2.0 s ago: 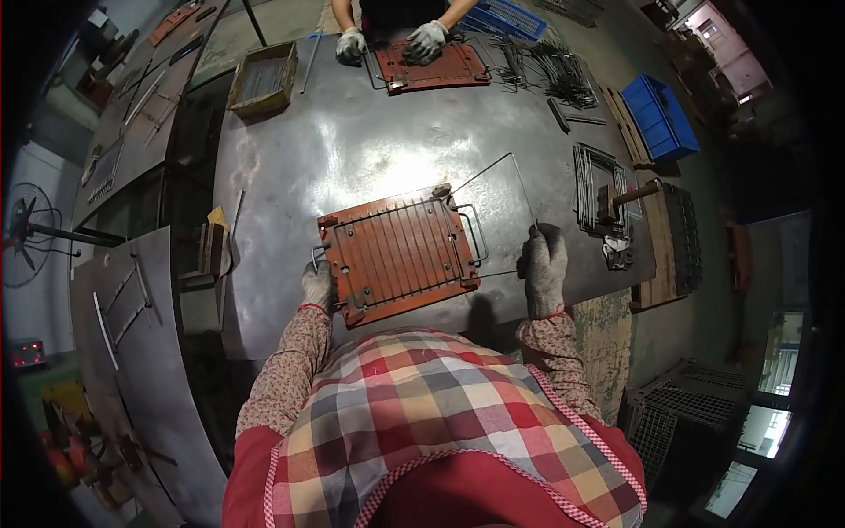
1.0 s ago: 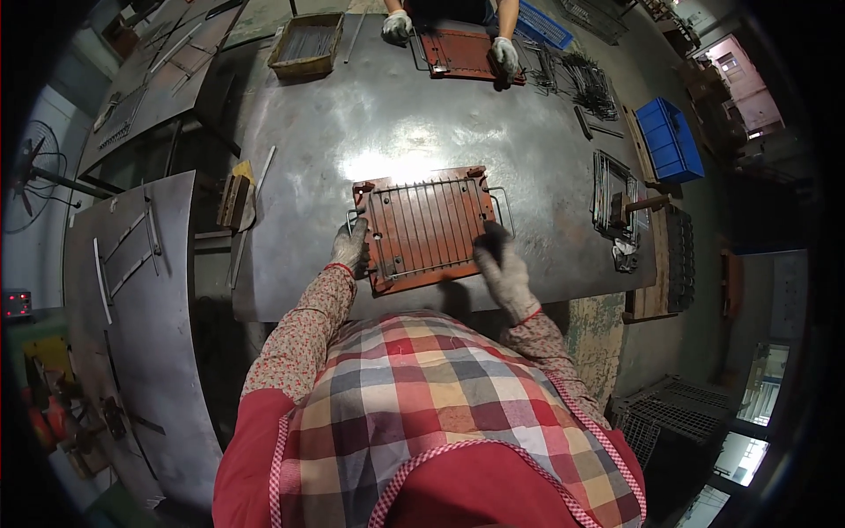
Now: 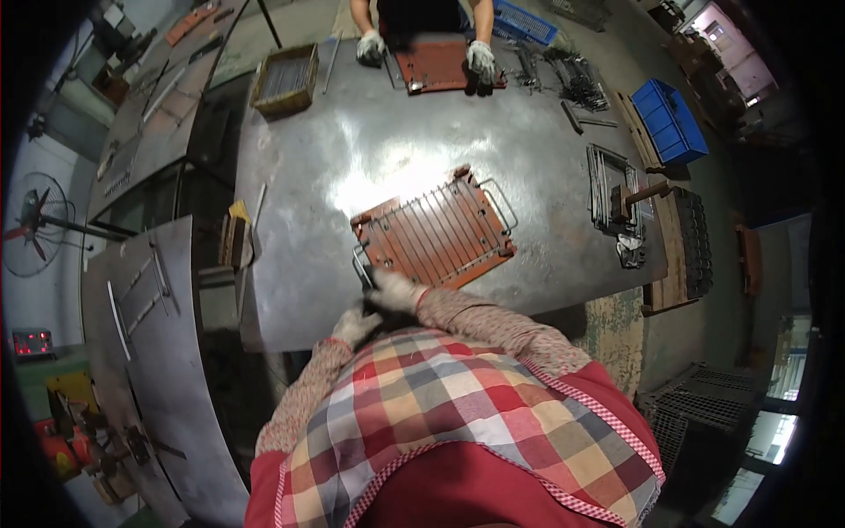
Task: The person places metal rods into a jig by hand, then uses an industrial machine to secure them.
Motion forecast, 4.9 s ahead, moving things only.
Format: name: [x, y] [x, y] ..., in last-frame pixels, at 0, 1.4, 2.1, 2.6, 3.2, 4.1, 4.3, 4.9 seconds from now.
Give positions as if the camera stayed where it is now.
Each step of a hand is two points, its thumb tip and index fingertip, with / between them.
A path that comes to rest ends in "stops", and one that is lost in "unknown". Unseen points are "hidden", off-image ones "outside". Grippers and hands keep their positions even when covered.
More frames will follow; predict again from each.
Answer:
orange jig plate with handles: [433, 238] [540, 164] stops
ladder-shaped metal clamp frame: [140, 298] [200, 286] [447, 246] [453, 258] stops
U-shaped bent metal rod: [430, 239] [539, 166] stops
left hand: [379, 311]/[372, 306] [269, 305]/[260, 300] [322, 277]/[325, 285] [338, 275]/[341, 284] stops
right hand: [372, 289]/[375, 273] [287, 268]/[299, 278] [487, 267]/[485, 268] [495, 276]/[494, 275] stops

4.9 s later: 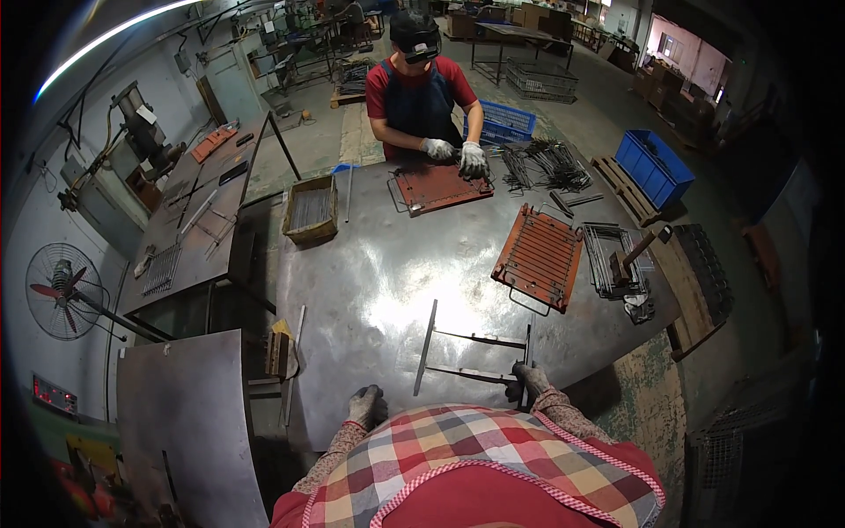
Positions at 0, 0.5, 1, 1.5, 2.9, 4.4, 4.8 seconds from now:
orange jig plate with handles: [442, 185] [442, 185] [442, 185] [442, 185] [399, 358] [266, 480] [212, 512]
ladder-shaped metal clamp frame: [475, 356] [475, 356] [475, 357] [475, 356] [400, 352] [263, 482] [211, 511]
wire grill rack: hidden hidden hidden hidden [396, 357] [263, 482] [212, 510]
left hand: [375, 387]/[379, 391] [375, 387]/[379, 392] [375, 387]/[379, 392] [375, 387]/[379, 392] [363, 387]/[343, 391] outside outside
right hand: [517, 368]/[516, 367] [517, 368]/[517, 366] [517, 368]/[517, 366] [518, 369]/[519, 367] [450, 330]/[456, 315] [264, 428]/[266, 409] [198, 466]/[198, 450]

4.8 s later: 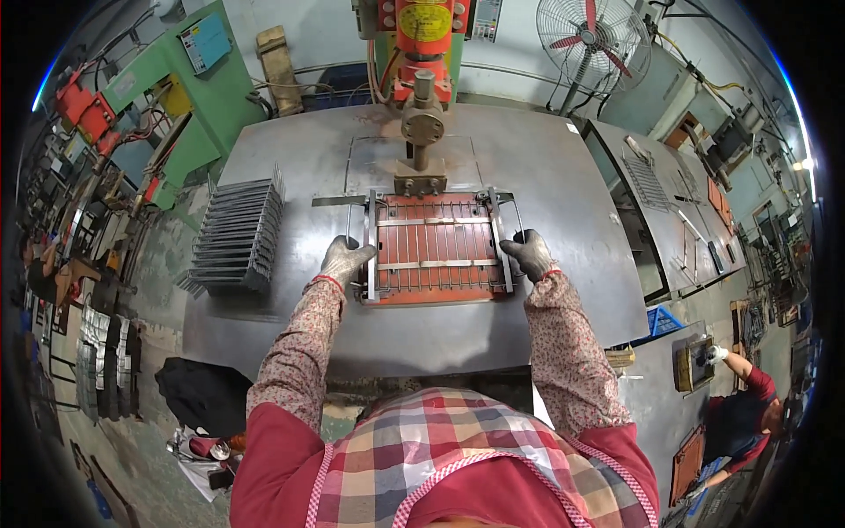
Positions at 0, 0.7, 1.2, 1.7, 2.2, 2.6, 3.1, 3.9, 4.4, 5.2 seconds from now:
orange jig plate with handles: [437, 247] [444, 233] [445, 235] [398, 232] [388, 216] [414, 231] [423, 244] [444, 237] [400, 242] [418, 275]
ladder-shaped metal clamp frame: [436, 243] [444, 228] [446, 230] [399, 228] [384, 210] [414, 224] [423, 242] [443, 230] [401, 234] [417, 270]
wire grill rack: [437, 244] [447, 235] [448, 237] [398, 239] [386, 222] [415, 234] [425, 248] [446, 237] [401, 243] [418, 276]
left hand: [372, 253]/[354, 250] [386, 237]/[365, 237] [384, 237]/[365, 238] [327, 229]/[323, 235] [313, 230]/[316, 241] [386, 257]/[385, 247] [361, 243]/[337, 227] [382, 241]/[355, 228] [339, 240]/[317, 228] [348, 272]/[328, 266]
right hand: [503, 243]/[516, 242] [510, 230]/[522, 232] [509, 233]/[523, 235] [462, 236]/[481, 234] [458, 205]/[482, 184] [479, 231]/[513, 207] [492, 239]/[517, 232] [507, 222]/[523, 222] [469, 228]/[490, 224] [483, 276]/[505, 242]

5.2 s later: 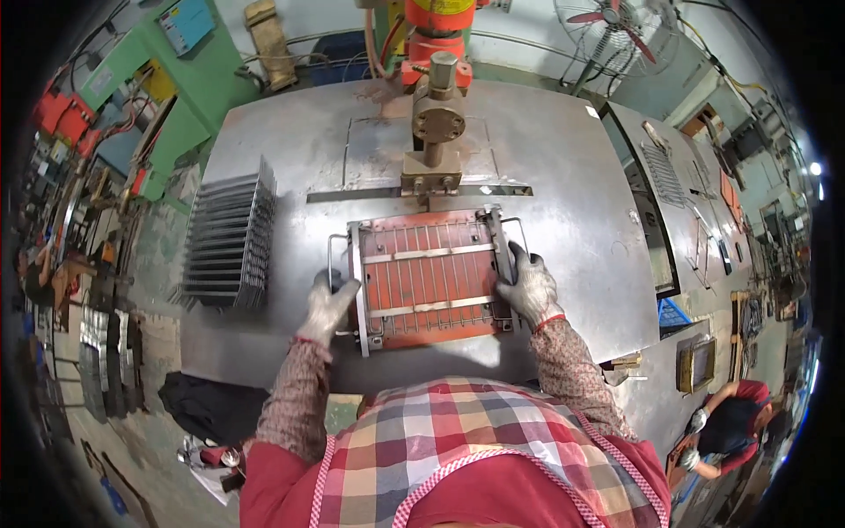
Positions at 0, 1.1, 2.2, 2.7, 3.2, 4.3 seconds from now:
ladder-shaped metal clamp frame: [430, 279] [605, 281] [611, 276] stops
wire grill rack: [430, 279] [429, 280] [221, 237] stops
left hand: [356, 278]/[334, 269] [383, 279]/[381, 274] [189, 279]/[192, 286] [308, 285]/[301, 289] [321, 277]/[308, 277] [318, 282]/[301, 282]
right hand: [499, 281]/[523, 243] [572, 292]/[590, 269] [559, 289]/[565, 266] [472, 295]/[463, 259] [443, 450]/[439, 431] [433, 464]/[430, 455]

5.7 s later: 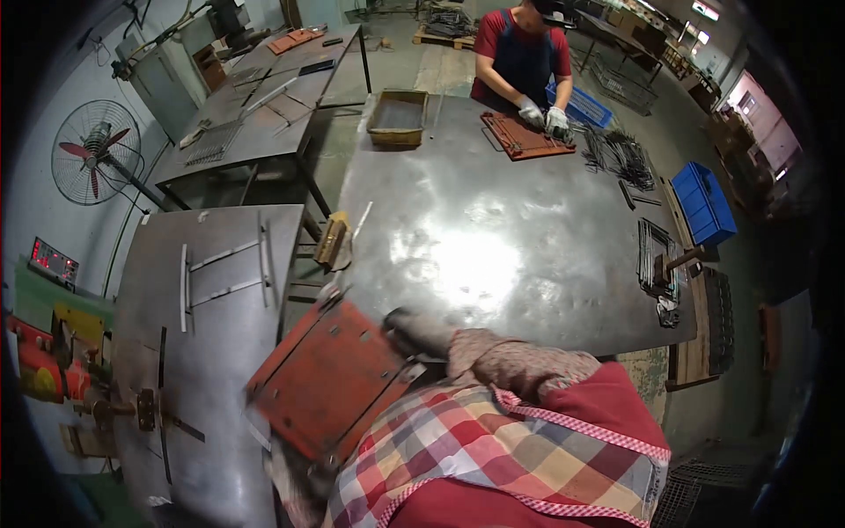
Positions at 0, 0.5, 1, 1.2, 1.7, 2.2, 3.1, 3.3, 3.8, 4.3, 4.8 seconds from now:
orange jig plate with handles: [333, 380] [505, 285] [514, 271] [518, 265] [529, 246] [529, 246] [552, 287] [545, 291] [535, 286] stops
U-shaped bent metal rod: hidden hidden hidden hidden hidden hidden hidden [633, 278] [641, 286] [597, 278] [594, 277]
left hand: [278, 449]/[276, 438] [467, 235]/[453, 241] [624, 225]/[623, 232] [631, 268]/[625, 274] [580, 265]/[563, 259] [440, 253]/[426, 241] [443, 290]/[441, 294] [442, 290]/[440, 293] [454, 286]/[453, 289] stops
right hand: [386, 322]/[384, 332] [572, 285]/[565, 288] [532, 295]/[537, 282] [491, 321]/[496, 305] [445, 276]/[442, 259] [610, 327]/[603, 334] [633, 324]/[631, 319] [636, 318]/[633, 314] [660, 302]/[656, 296] [603, 311]/[604, 306] [597, 310]/[603, 301]

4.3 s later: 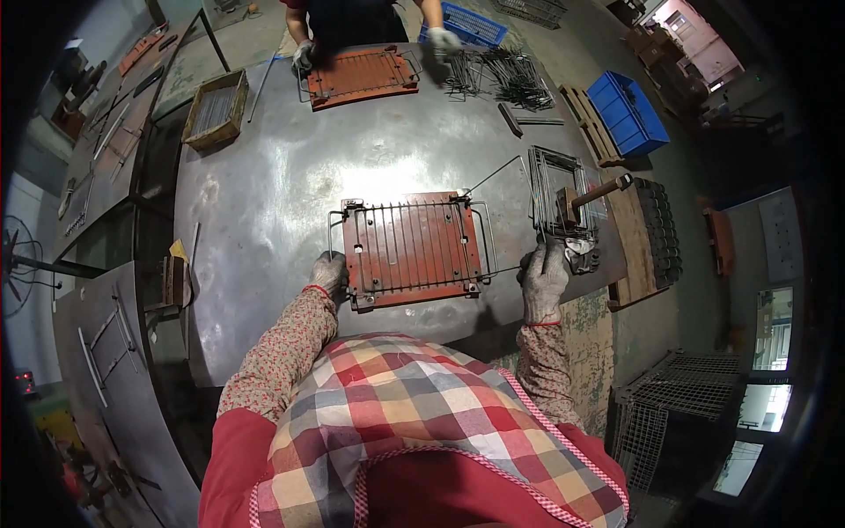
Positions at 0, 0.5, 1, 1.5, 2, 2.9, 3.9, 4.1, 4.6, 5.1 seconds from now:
orange jig plate with handles: [411, 249] [410, 249] [408, 250] [411, 249] [397, 238] [401, 230] [504, 148] stops
ladder-shaped metal clamp frame: [108, 346] [108, 346] [108, 346] [108, 346] [108, 346] [108, 346] [103, 375] [138, 363] [333, 264] [426, 289]
U-shaped bent metal rod: [508, 215] [504, 217] [469, 227] [409, 250] [398, 239] [401, 233] [504, 151] stops
left hand: [343, 257]/[343, 259] [344, 256]/[345, 259] [344, 253]/[344, 257] [347, 251]/[344, 257] [351, 275]/[349, 278] [306, 327]/[309, 326] [138, 370]/[135, 372] [193, 365]/[189, 366] [286, 351]/[284, 348] [299, 301]/[300, 313]
right hand: [539, 246]/[540, 237] [530, 247]/[537, 232] [485, 268]/[494, 243] [464, 299]/[460, 297] [418, 266]/[426, 256] [353, 295]/[354, 269] [328, 312]/[328, 292] [221, 320]/[231, 320] [392, 264]/[391, 265] [481, 296]/[482, 298]

